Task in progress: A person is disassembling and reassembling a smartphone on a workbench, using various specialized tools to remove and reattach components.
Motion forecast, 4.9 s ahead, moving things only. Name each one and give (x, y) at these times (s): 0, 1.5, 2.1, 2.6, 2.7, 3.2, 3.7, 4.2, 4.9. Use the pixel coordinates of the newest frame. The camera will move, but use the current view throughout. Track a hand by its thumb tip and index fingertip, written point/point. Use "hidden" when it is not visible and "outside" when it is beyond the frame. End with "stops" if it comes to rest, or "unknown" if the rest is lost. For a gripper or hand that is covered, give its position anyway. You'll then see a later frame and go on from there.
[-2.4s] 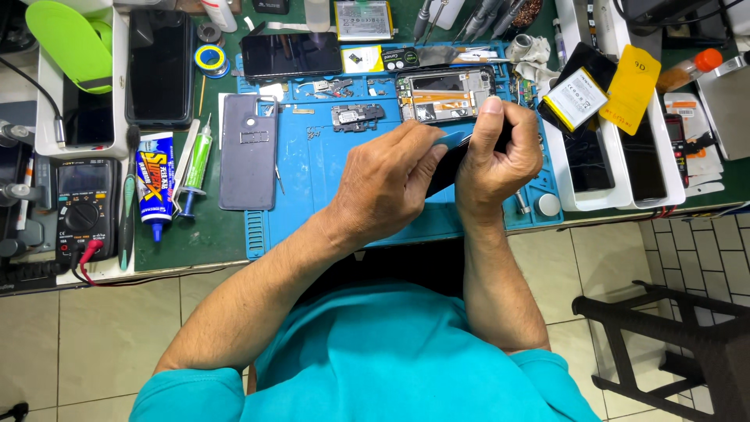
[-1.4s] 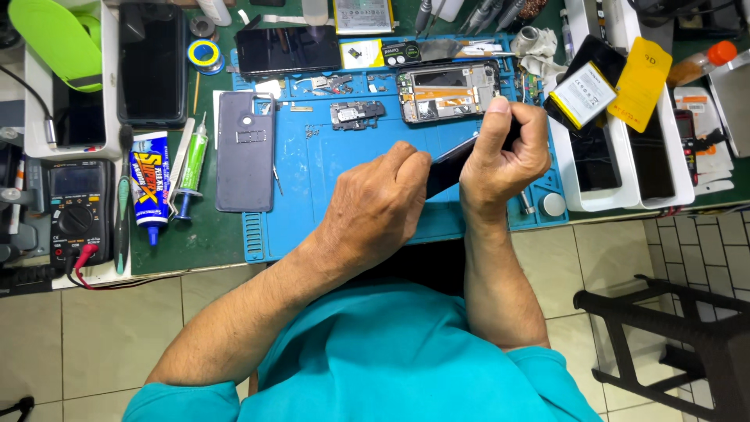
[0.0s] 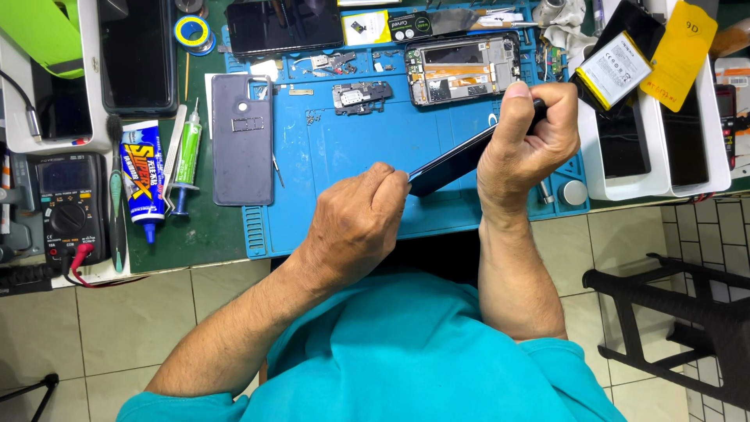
black smartphone: (466, 155) (471, 157) (453, 160) (429, 156) (434, 156) (440, 161) (450, 153) (449, 146) (457, 135)
blue plastic pry tool: (411, 177) (393, 188) (371, 192) (385, 150) (396, 147) (429, 130) (450, 127) (444, 125) (439, 124)
left hand: (397, 184)/(400, 197) (395, 193)/(391, 196) (407, 198)/(384, 163) (409, 168)/(397, 124) (420, 168)/(409, 123) (419, 145)/(424, 131) (430, 140)/(426, 149) (384, 158)/(417, 154) (393, 142)/(407, 155)
right hand: (527, 83)/(520, 110) (538, 88)/(529, 116) (534, 93)/(506, 121) (424, 189)/(452, 113) (394, 172)/(455, 110) (391, 163)/(456, 119) (403, 148)/(473, 107) (398, 159)/(456, 104) (411, 146)/(443, 106)

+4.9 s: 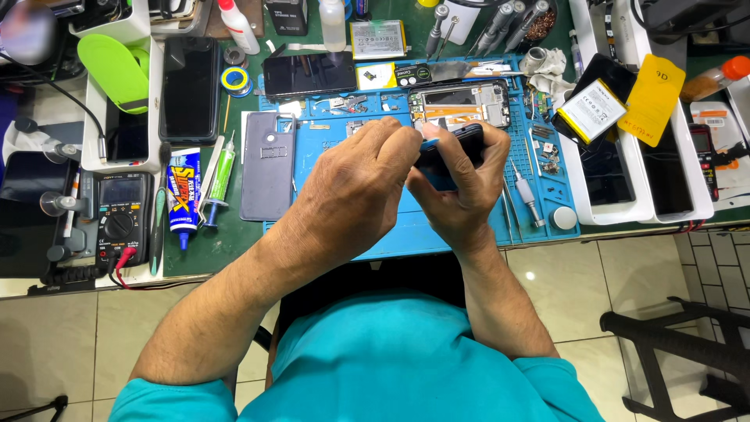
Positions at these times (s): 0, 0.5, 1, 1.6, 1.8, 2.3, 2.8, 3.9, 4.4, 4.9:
black smartphone: (445, 157) (453, 155) (467, 153) (479, 154) (478, 156) (473, 157) (472, 160) (471, 170) (478, 162) (486, 167)
blue plastic pry tool: (427, 144) (431, 147) (445, 143) (458, 150) (455, 151) (442, 159) (438, 167) (427, 186) (427, 189) (438, 189)
left hand: (391, 159)/(401, 168) (400, 156)/(409, 170) (433, 153)/(445, 152) (452, 159)/(459, 146) (449, 161)/(457, 147) (447, 169)/(449, 157) (443, 175)/(445, 165) (431, 190)/(435, 183) (426, 195)/(436, 186) (434, 198)/(439, 191)
right hand: (408, 166)/(433, 133) (414, 166)/(435, 133) (463, 154)/(455, 126) (485, 152)/(477, 124) (484, 152)/(477, 125) (481, 152)/(476, 127) (483, 151)/(479, 126) (487, 157)/(482, 137) (457, 147)/(489, 129) (496, 139)/(529, 125)

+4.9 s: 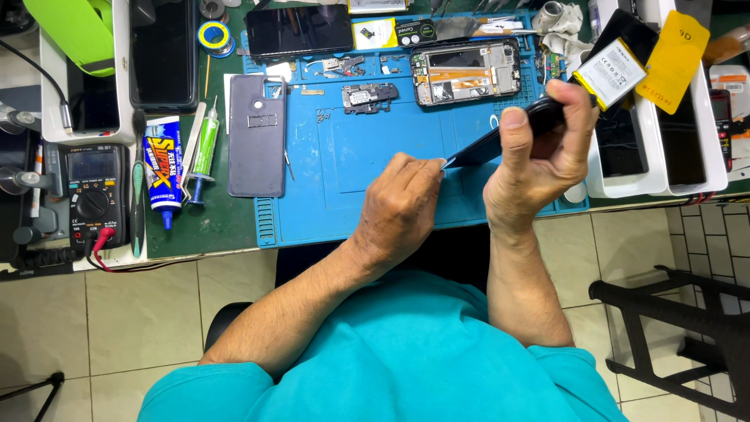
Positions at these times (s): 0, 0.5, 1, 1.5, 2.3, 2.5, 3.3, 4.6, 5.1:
black smartphone: (499, 137) (537, 127) (555, 122) (539, 127) (506, 157) (509, 162) (438, 179) (415, 167) (410, 162)
blue plastic pry tool: (448, 163) (462, 157) (467, 157) (436, 158) hidden hidden (433, 30) stops
left hand: (439, 173)/(445, 164) (452, 166)/(456, 161) (462, 164)/(465, 162) (434, 165)/(438, 154) (437, 32)/(429, 45) (457, 20)/(453, 18) (420, 203)/(413, 186) (407, 249)/(402, 175) (401, 245)/(396, 165)
right hand: (513, 106)/(551, 89) (591, 91)/(613, 75) (625, 91)/(633, 77) (614, 93)/(603, 74) (532, 152)/(570, 93) (524, 181)/(563, 105) (399, 215)/(434, 181) (404, 234)/(417, 151) (401, 230)/(412, 140)

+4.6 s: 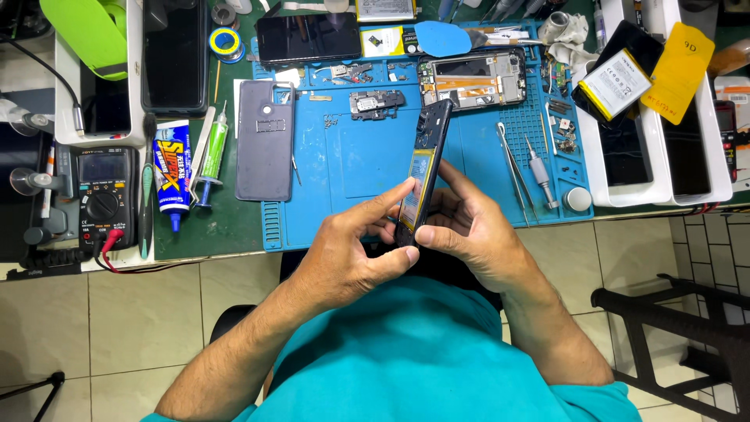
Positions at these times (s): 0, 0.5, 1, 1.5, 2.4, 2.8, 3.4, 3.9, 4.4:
black smartphone: (423, 173) (418, 168) (423, 169) (422, 161) (406, 165) (401, 166) (401, 171) stops
left hand: (414, 254)/(411, 181) (408, 251)/(404, 171) (412, 248)/(410, 166) (408, 242)/(406, 174) (385, 176)/(390, 166) (381, 178)/(392, 167) (358, 165)/(361, 122) (350, 165)/(357, 132) (345, 162)/(358, 140)
right hand: (412, 240)/(425, 158) (409, 236)/(420, 147) (411, 228)/(403, 177) (399, 219)/(403, 177) (395, 224)/(429, 165) (393, 225)/(424, 173) (402, 229)/(424, 166) stops

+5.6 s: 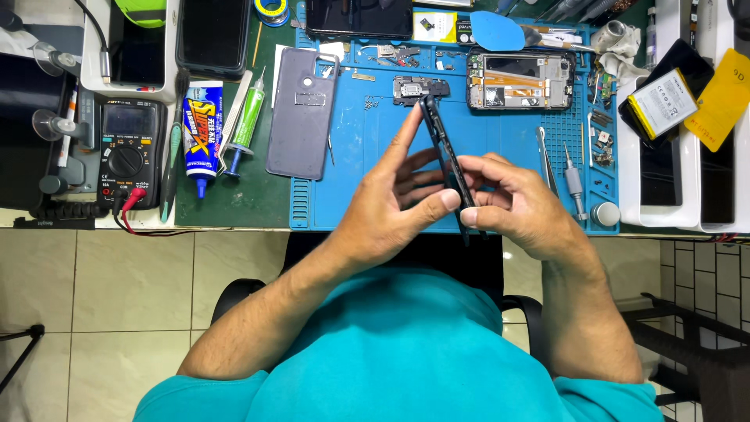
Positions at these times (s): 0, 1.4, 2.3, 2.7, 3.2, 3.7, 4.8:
black smartphone: (450, 168) (477, 179) (464, 188) (459, 190) stops
left hand: (452, 200)/(414, 107) (483, 210)/(460, 141) (447, 219)/(487, 139) (443, 218)/(484, 140) (444, 224)/(468, 135) (444, 224)/(461, 128) (445, 225)/(465, 122)
right hand: (462, 215)/(453, 160) (476, 207)/(456, 196) (491, 233)/(473, 250) (511, 190)/(508, 196) (511, 189)/(511, 192) (513, 183)/(512, 185) (518, 182)/(515, 183)

